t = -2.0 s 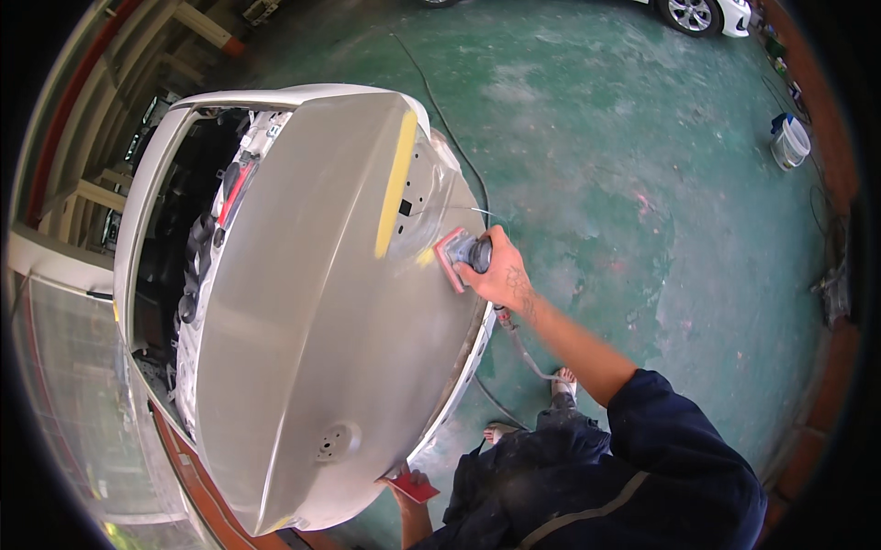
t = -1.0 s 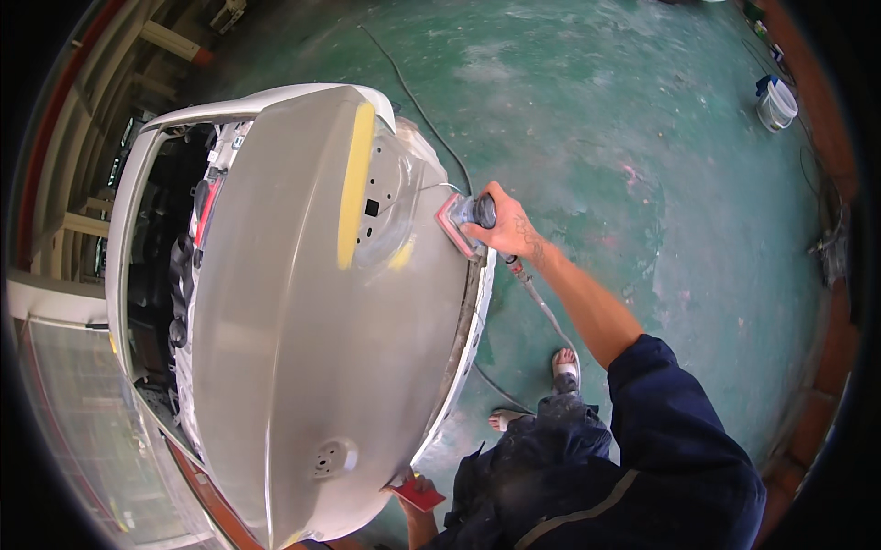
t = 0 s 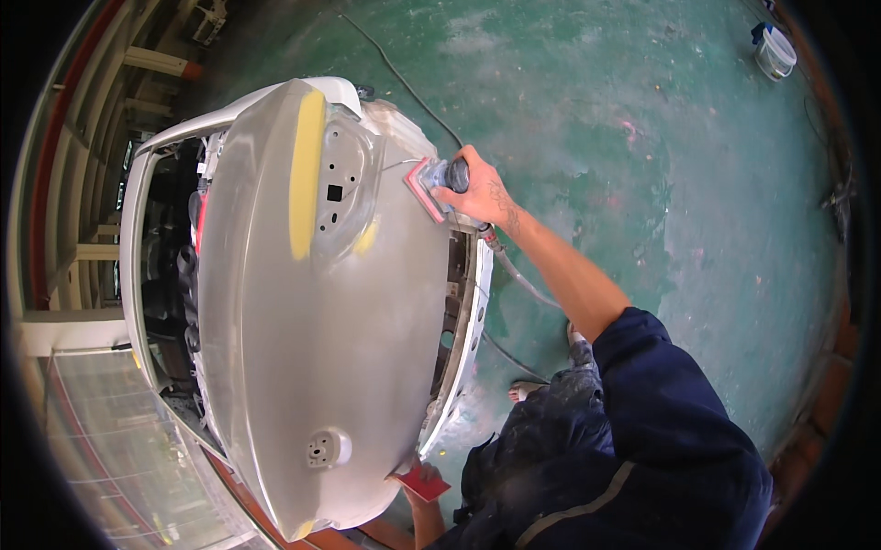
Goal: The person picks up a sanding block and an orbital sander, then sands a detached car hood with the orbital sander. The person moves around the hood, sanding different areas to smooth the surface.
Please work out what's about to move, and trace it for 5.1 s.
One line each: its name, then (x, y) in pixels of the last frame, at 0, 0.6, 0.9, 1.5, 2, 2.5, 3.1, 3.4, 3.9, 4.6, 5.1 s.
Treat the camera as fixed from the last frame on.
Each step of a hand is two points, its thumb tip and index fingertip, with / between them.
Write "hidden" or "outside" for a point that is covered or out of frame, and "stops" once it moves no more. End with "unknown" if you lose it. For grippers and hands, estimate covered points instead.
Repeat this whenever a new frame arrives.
orbital sander with pink pad: (439, 181) (457, 207) (452, 279) (429, 296) (399, 295) (400, 193) (388, 188) (399, 196) (400, 228) (410, 199) (402, 207)
left hand: (384, 474)/(408, 455) (383, 472)/(410, 454) (386, 475)/(410, 453) (386, 473)/(406, 448) (388, 473)/(407, 449) (391, 473)/(409, 450) (395, 474)/(414, 457) (396, 474)/(417, 461) stops
right hand: (436, 194)/(457, 167) (450, 212)/(478, 197) (446, 286)/(471, 260) (427, 304)/(450, 272) (401, 307)/(422, 270) (397, 207)/(425, 173) (381, 198)/(414, 168) (393, 208)/(425, 180) (400, 246)/(420, 209) (409, 217)/(433, 182) (399, 221)/(426, 184)

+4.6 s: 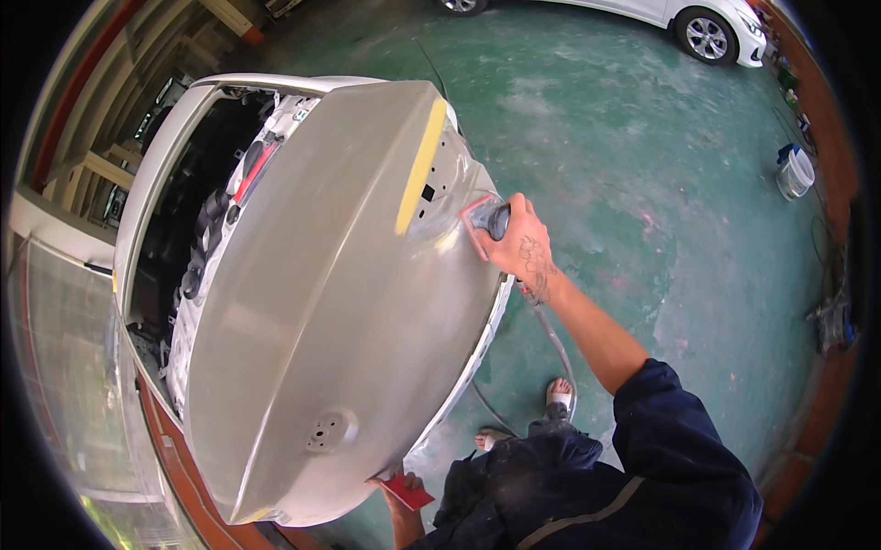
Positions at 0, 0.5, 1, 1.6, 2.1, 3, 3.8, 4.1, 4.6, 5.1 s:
orbital sander with pink pad: (486, 221) (478, 226) (462, 199) (467, 229) (448, 260) (428, 286) (444, 315) (454, 271) (467, 257) (480, 229)
left hand: (370, 479)/(390, 476) (369, 480)/(390, 477) (368, 479)/(389, 473) (367, 477)/(390, 470) (367, 477)/(388, 459) (368, 475)/(391, 466) (368, 476)/(394, 457) (369, 475)/(395, 457) (369, 475)/(395, 471) (374, 475)/(397, 461)
right hand: (481, 236)/(509, 214) (473, 236)/(504, 214) (459, 209)/(490, 190) (462, 245)/(490, 219) (439, 272)/(472, 249) (423, 306)/(454, 275) (444, 328)/(471, 299) (445, 295)/(478, 267) (463, 274)/(492, 248) (466, 239)/(494, 201)

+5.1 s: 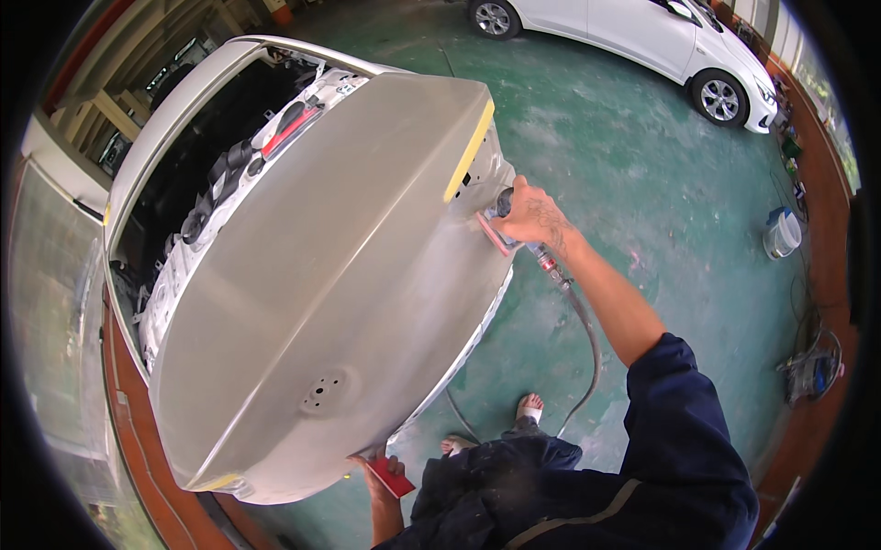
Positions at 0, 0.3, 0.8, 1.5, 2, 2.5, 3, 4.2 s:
orbital sander with pink pad: (502, 220) (501, 221) (489, 213) (492, 222) (470, 270) (479, 265) (516, 222) (498, 198)
red sanding block: (391, 478) (390, 479) (393, 478) (393, 479) (389, 484) (387, 489) (380, 494) (375, 487)
right hand: (491, 225)/(517, 199) (488, 225)/(514, 194) (481, 215)/(507, 188) (491, 225)/(517, 204) (469, 282)/(495, 258) (477, 275)/(503, 255) (507, 228)/(533, 216) (495, 199)/(524, 188)

